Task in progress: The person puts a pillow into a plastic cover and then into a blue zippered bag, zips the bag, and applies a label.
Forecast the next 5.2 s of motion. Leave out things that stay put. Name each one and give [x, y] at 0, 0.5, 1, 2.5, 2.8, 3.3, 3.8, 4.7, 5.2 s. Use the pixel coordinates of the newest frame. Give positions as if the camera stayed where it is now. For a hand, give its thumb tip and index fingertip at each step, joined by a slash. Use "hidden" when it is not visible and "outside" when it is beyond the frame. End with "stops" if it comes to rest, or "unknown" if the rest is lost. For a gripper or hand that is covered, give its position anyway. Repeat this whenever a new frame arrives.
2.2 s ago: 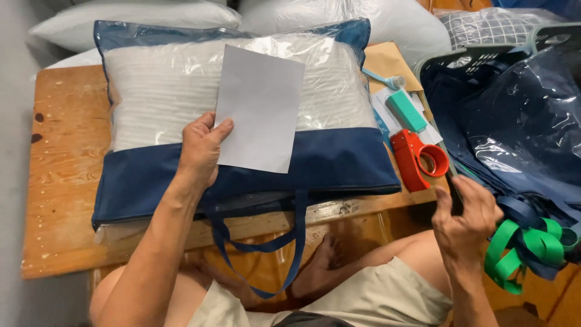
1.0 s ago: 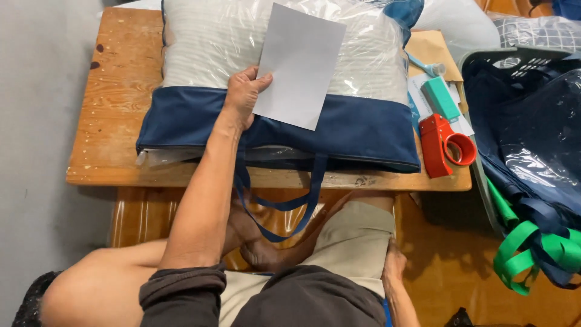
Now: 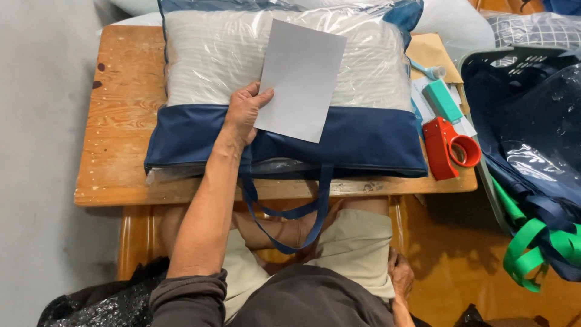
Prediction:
QOZY paper label card: [300, 81] [298, 81] [356, 186] [382, 202] [372, 213] [369, 192] [323, 113] [329, 100] [301, 81]
blue and clear zippered bag with pillow: [285, 91] [285, 91] [285, 91] [285, 91] [293, 85] [296, 84] [300, 88] [296, 89] [294, 89]
left hand: [274, 90]/[275, 86] [273, 90]/[276, 86] [327, 183]/[330, 182] [310, 171]/[300, 160] [292, 141]/[290, 142] [300, 140]/[294, 140] [310, 151]/[304, 153] [312, 154]/[308, 157] [310, 156]/[307, 159]
right hand: [394, 249]/[391, 259] [395, 247]/[391, 259] [417, 207]/[390, 198] [390, 215]/[398, 208] [388, 220]/[397, 214] [379, 207]/[389, 203] [325, 144]/[334, 139] [353, 145]/[365, 143] [344, 137]/[349, 132]

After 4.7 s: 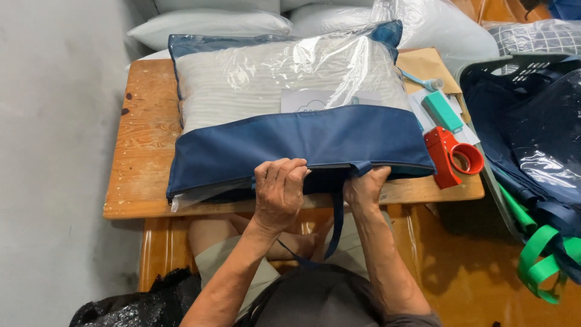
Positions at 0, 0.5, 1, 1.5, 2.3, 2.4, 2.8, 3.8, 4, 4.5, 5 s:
QOZY paper label card: [331, 116] [303, 101] [301, 87] [301, 89] [301, 83] stops
left hand: [309, 167]/[305, 170] [307, 169]/[304, 172] [306, 173]/[303, 175] [298, 180]/[296, 181] [244, 156]/[202, 130] [245, 155]/[202, 129] [184, 165]/[163, 159] [182, 181]/[166, 172] [182, 186]/[168, 177] [179, 190]/[169, 180] [177, 190]/[165, 184]
right hand: [356, 158]/[368, 156] [345, 150]/[350, 146] [345, 160]/[343, 159] [353, 183]/[349, 187] [354, 141]/[378, 106] [352, 143]/[379, 108] [363, 154]/[398, 108] [216, 212]/[205, 198] [198, 206]/[185, 192] [196, 193]/[187, 181] [372, 181]/[368, 185]

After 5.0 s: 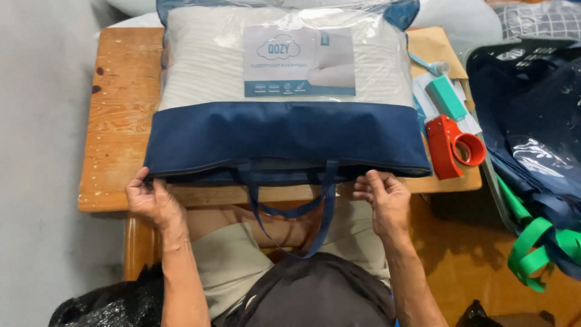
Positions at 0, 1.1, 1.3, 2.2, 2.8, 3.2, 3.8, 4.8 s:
left hand: [159, 178]/[145, 171] [147, 173]/[141, 174] [149, 173]/[144, 174] [154, 166]/[146, 176] [151, 168]/[143, 179] [143, 166]/[154, 173] [235, 159]/[229, 164] [239, 162]/[230, 169]
right hand: [371, 171]/[367, 175] [206, 203]/[210, 204] [157, 203]/[166, 195] [186, 182]/[193, 182] [247, 179]/[256, 182] [281, 163]/[283, 164] [268, 171]/[261, 156] [247, 171]/[256, 174]

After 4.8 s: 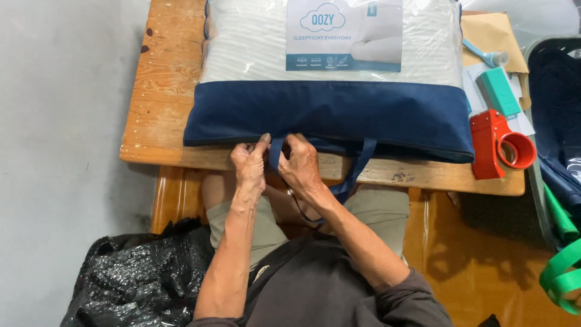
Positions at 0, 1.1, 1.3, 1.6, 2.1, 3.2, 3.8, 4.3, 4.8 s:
right hand: [276, 145]/[284, 149] [290, 148]/[296, 150] [291, 149]/[298, 150] [291, 146]/[295, 146] [285, 143]/[281, 144] [264, 150]/[270, 146] [282, 142]/[281, 145] [282, 144]/[280, 144] [296, 146]/[295, 145]

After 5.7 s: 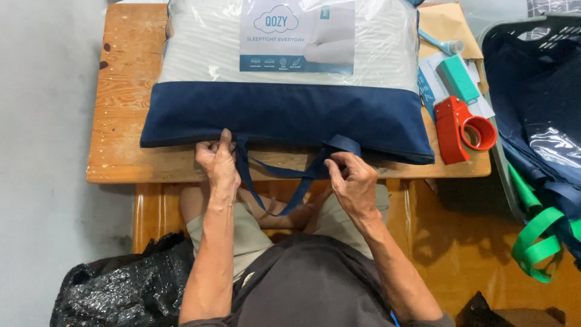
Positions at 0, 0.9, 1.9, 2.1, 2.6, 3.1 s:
left hand: [227, 130]/[216, 139] [317, 129]/[306, 135] [314, 137]/[311, 144] [314, 138]/[312, 145] [309, 142]/[308, 149] [309, 138]/[311, 147]
right hand: [332, 158]/[334, 158] [342, 145]/[340, 137] [403, 145]/[405, 149] [357, 150]/[360, 151] [337, 149]/[333, 151] [375, 151]/[375, 157]

